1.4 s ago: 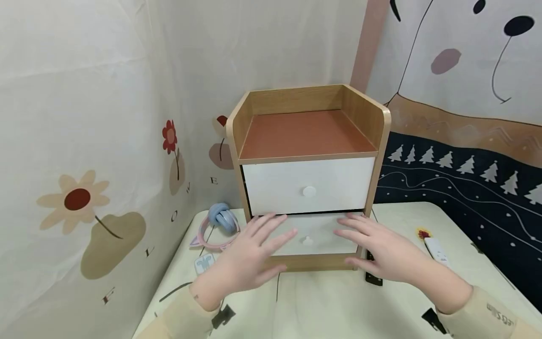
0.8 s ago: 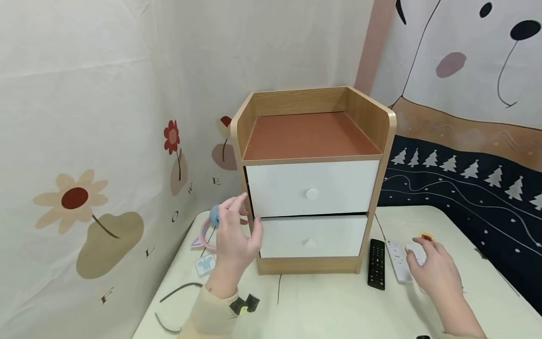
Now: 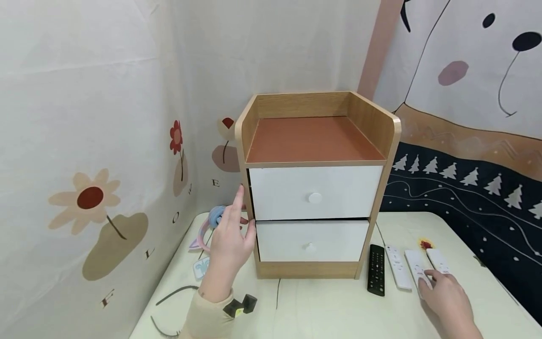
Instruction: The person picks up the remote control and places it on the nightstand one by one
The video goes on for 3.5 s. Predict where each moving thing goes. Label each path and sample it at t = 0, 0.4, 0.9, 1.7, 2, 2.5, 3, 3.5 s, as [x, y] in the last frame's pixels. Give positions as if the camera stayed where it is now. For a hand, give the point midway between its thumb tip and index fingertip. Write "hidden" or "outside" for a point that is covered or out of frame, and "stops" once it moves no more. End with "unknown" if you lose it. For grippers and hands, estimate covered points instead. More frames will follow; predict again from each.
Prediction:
white remote control: [418, 270] [419, 271] [421, 249] [373, 166] [342, 151] [318, 150] [304, 140] [291, 135]
right hand: [420, 280] [415, 283] [415, 258] [374, 182] [344, 165] [319, 159] [302, 148] [290, 143]

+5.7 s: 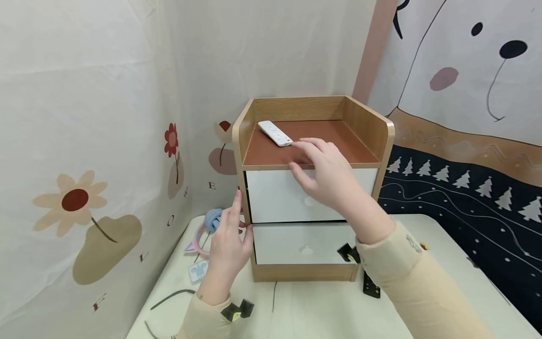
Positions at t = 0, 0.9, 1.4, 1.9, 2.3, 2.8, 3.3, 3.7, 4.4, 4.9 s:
white remote control: hidden hidden [391, 266] [391, 267] [395, 261] [398, 230] [388, 190] [344, 165] [321, 149] [315, 146]
right hand: [285, 156] [383, 240] [383, 270] [386, 273] [390, 266] [392, 241] [385, 208] [343, 184] [320, 161] [315, 152]

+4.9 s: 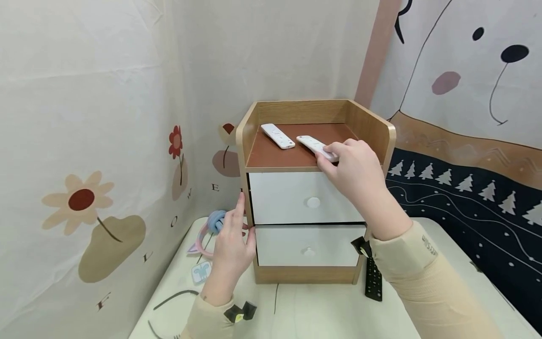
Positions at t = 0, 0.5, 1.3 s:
white remote control: [318, 148] [308, 142] [298, 137]
right hand: [317, 154] [305, 148] [296, 143]

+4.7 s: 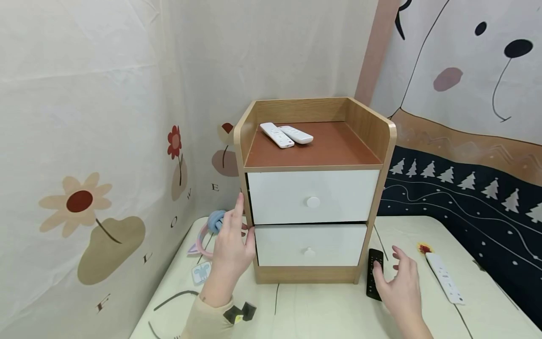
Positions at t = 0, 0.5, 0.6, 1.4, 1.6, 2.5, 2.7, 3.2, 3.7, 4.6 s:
black remote control: [374, 272] [373, 271] [373, 272] [385, 258] [393, 246] [370, 192] [356, 177] [343, 155] [332, 149] [314, 137]
right hand: [379, 255] [368, 275] [368, 277] [383, 266] [391, 257] [372, 211] [360, 193] [343, 167] [332, 155] [315, 143]

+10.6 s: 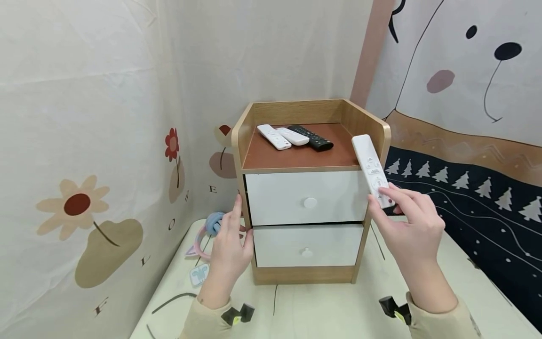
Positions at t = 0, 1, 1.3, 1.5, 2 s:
white remote control: [373, 171] [347, 151] [343, 147] [338, 143] [332, 138]
right hand: [371, 194] [344, 161] [337, 158] [332, 154] [329, 155]

